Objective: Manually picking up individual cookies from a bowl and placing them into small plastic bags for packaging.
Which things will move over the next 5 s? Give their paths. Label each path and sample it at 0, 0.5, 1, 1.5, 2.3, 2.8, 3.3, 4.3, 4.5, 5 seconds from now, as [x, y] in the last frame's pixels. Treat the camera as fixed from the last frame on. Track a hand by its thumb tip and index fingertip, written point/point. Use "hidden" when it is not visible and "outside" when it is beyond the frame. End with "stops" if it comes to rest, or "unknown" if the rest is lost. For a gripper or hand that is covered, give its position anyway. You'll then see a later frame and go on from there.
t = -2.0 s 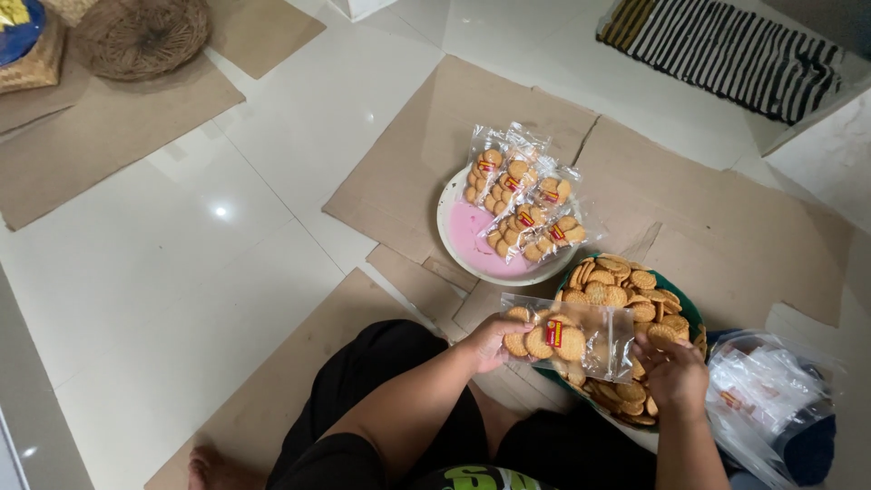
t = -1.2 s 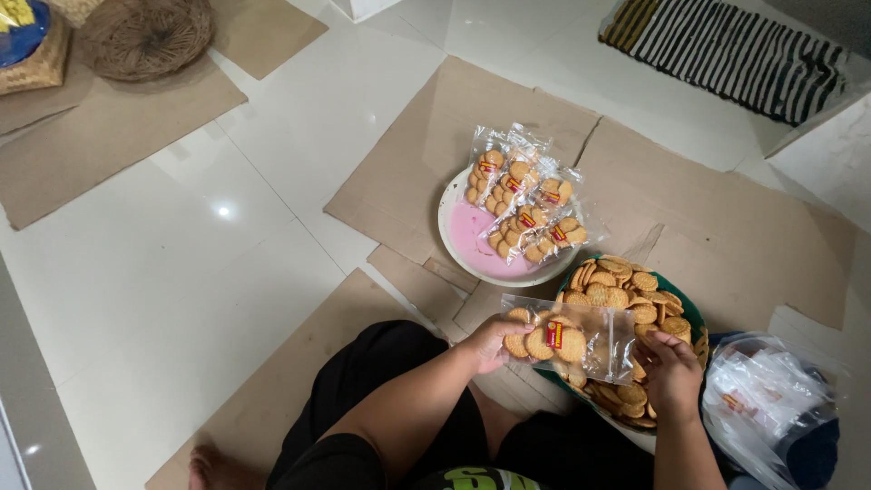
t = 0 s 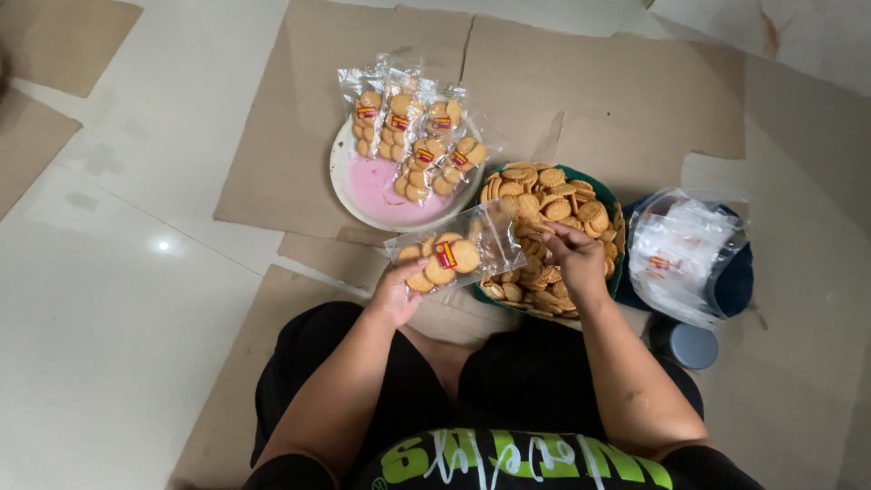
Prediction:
clear zip bag of cookies with red label: [456, 253] [457, 259] [461, 270] [463, 276] [472, 286] [469, 284] [472, 280] [474, 289] [475, 295] [478, 306]
round golden cookie: hidden hidden hidden hidden hidden hidden hidden [547, 225] [540, 226] [493, 254]
left hand: [429, 258]/[432, 248] [430, 262]/[433, 254] [450, 279]/[445, 264] [457, 280]/[451, 264] [411, 246]/[459, 268] [458, 302]/[463, 281] [465, 305]/[471, 275] [471, 310]/[480, 288] [472, 308]/[480, 291] [475, 322]/[483, 300]
right hand: [545, 236]/[549, 223] [542, 251]/[539, 243] [510, 274]/[505, 252] [504, 285]/[496, 272] [506, 286]/[494, 273] [556, 227]/[551, 223] [512, 266]/[517, 254] [554, 232]/[556, 223] [548, 227]/[545, 217] [495, 253]/[493, 238]

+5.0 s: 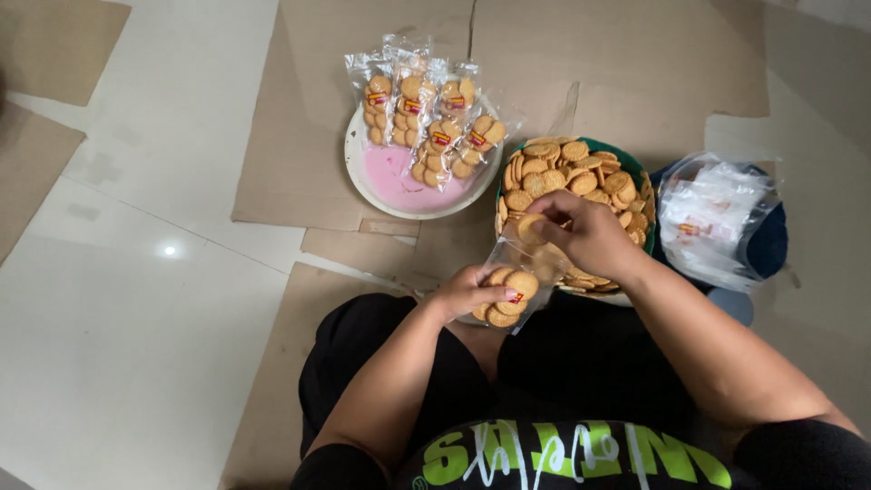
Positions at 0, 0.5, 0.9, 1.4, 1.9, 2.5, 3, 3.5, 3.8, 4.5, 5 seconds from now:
clear zip bag of cookies with red label: [516, 283] [512, 290] [511, 290] [507, 280] [509, 280] [479, 253] [485, 264] [503, 279] [502, 276] [506, 282] [509, 285]
round golden cookie: [532, 229] [532, 271] [520, 267] [506, 259] [502, 261] [467, 242] [476, 250] [495, 269] [495, 266] [500, 275] [500, 278]
broken half cookie: hidden hidden hidden hidden hidden hidden hidden [550, 208] [553, 198] [528, 230] [532, 250]
left hand: [515, 299]/[519, 276] [516, 303]/[516, 285] [520, 296]/[521, 279] [515, 290]/[517, 274] [519, 290]/[521, 272] [489, 260]/[484, 240] [498, 271]/[494, 248] [510, 296]/[510, 274] [510, 295]/[510, 273] [515, 303]/[512, 280] [511, 306]/[510, 280]
right hand: [534, 227]/[531, 212] [539, 259]/[527, 267] [526, 267]/[520, 257] [509, 255]/[501, 244] [523, 246]/[515, 245] [541, 253]/[544, 250] [540, 269]/[545, 262] [562, 212]/[563, 193] [573, 194]/[566, 189] [526, 233]/[522, 216] [536, 252]/[531, 244]

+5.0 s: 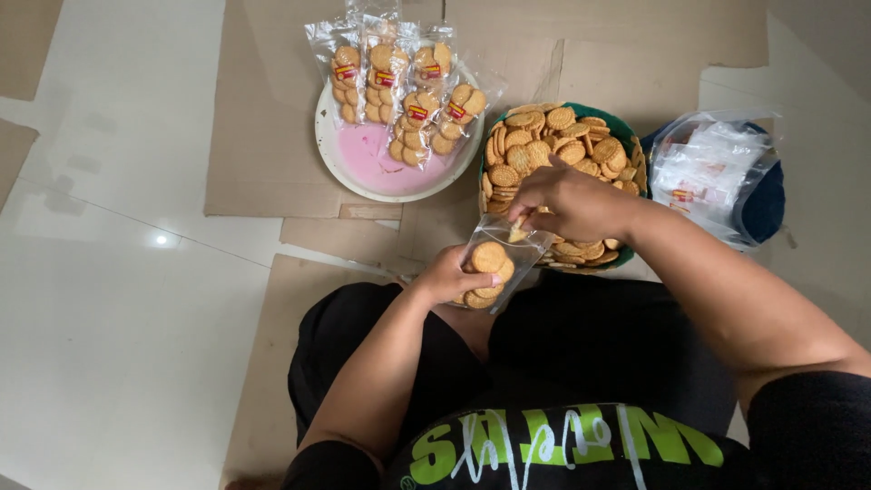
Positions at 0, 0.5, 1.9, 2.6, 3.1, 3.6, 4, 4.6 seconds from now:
clear zip bag of cookies with red label: [498, 264] [492, 270] [488, 258] [485, 260] [500, 255] [508, 251] stops
round golden cookie: [489, 257] [487, 259] [479, 245] [483, 250] [493, 243] stops
broken half cookie: [519, 230] [527, 240] [508, 248] [506, 251] [517, 240] [519, 238] [519, 229] [517, 228]
left hand: [501, 286]/[499, 259] [497, 291]/[499, 267] [495, 273]/[495, 251] [493, 233]/[493, 221] [491, 207]/[494, 210] [496, 207]/[500, 212] [475, 198]/[504, 212] [478, 198]/[493, 216]
right hand: [522, 232]/[516, 223] [532, 234]/[515, 235] [511, 221]/[500, 231] [501, 233]/[498, 204] [501, 210]/[501, 210] [490, 207]/[497, 206] [514, 194]/[509, 199] [515, 193]/[513, 202]

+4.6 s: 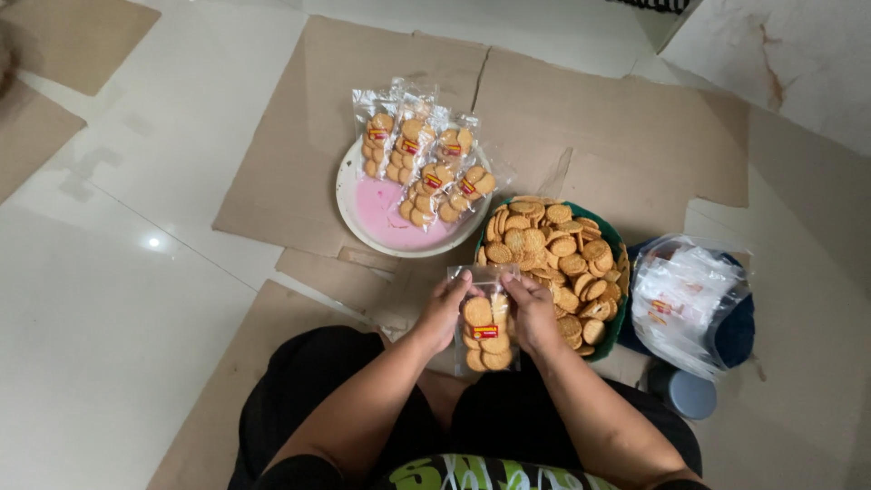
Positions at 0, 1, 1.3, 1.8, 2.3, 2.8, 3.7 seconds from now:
left hand: [469, 272]/[479, 291] [496, 280]/[488, 288] [468, 274]/[471, 296] [472, 273]/[477, 294] [484, 281]/[480, 289] [496, 279]/[488, 284] [489, 280]/[489, 280]
right hand: [503, 274]/[500, 282] [483, 285]/[489, 290] [508, 278]/[512, 288] [501, 281]/[508, 292] [487, 281]/[495, 285] [483, 282]/[489, 282] [515, 268]/[500, 278]

